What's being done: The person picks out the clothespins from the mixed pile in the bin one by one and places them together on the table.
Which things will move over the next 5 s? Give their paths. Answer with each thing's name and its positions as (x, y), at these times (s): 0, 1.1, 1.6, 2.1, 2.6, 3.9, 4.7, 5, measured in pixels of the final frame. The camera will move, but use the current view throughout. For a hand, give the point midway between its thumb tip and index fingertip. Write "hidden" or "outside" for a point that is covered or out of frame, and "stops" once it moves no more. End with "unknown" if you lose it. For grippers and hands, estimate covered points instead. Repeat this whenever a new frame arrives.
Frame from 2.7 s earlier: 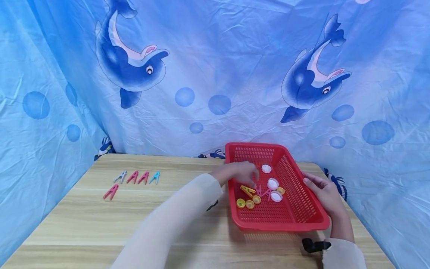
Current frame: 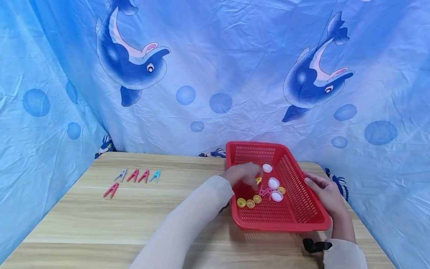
yellow clothespin: (258, 181) (246, 159) (220, 159) (192, 164) (170, 172) (125, 179) (127, 186) (127, 187)
left hand: (257, 187) (245, 163) (217, 163) (190, 168) (168, 174) (120, 183) (121, 191) (122, 190)

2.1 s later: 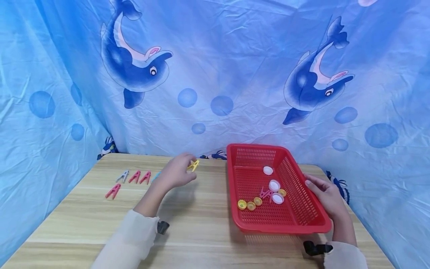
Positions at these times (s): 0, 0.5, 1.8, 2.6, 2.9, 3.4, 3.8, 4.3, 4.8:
yellow clothespin: (193, 165) (171, 173) (127, 180) (129, 186) (129, 188) (130, 187) (128, 192) stops
left hand: (191, 169) (169, 175) (122, 184) (123, 191) (124, 191) (124, 191) (128, 185) (146, 175) (170, 170)

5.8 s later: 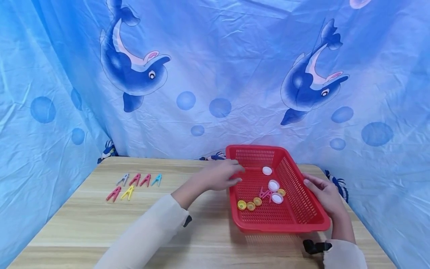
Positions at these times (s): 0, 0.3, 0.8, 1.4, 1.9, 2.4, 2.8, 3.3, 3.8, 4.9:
left hand: (240, 180) (254, 191) (265, 199) (264, 202) (257, 206) (254, 199) (259, 204) (262, 203) (259, 204) (264, 206)

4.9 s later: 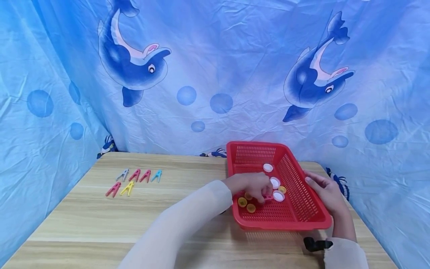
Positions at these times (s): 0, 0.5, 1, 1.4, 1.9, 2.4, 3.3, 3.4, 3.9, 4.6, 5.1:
pink clothespin: (268, 197) (271, 185) (259, 174) (245, 170) (220, 169) (190, 170) (156, 172) (152, 172) (142, 177) (137, 185) (141, 190)
left hand: (265, 204) (271, 191) (258, 179) (243, 173) (217, 172) (187, 172) (152, 175) (150, 175) (139, 180) (135, 190) (138, 195)

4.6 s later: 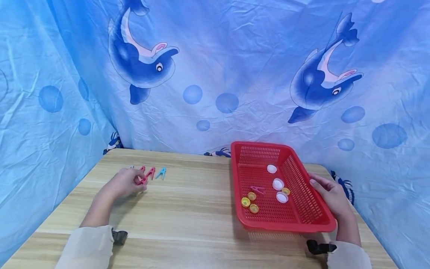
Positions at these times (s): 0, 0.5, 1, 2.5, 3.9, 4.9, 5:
left hand: (140, 187) (142, 191) (143, 191) (158, 178) (241, 169) (258, 185) (257, 186)

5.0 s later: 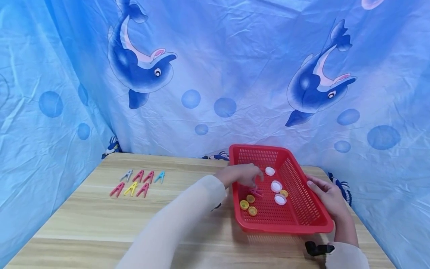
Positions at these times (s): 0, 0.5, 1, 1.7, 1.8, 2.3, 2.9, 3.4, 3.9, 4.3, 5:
pink clothespin: (256, 193) (257, 193) (259, 192) (259, 189) (259, 190) (263, 184) (264, 173) (256, 166) (240, 164) (226, 165) (195, 177)
left hand: (256, 188) (253, 194) (255, 195) (256, 196) (256, 196) (263, 188) (266, 177) (256, 168) (240, 166) (227, 168) (195, 180)

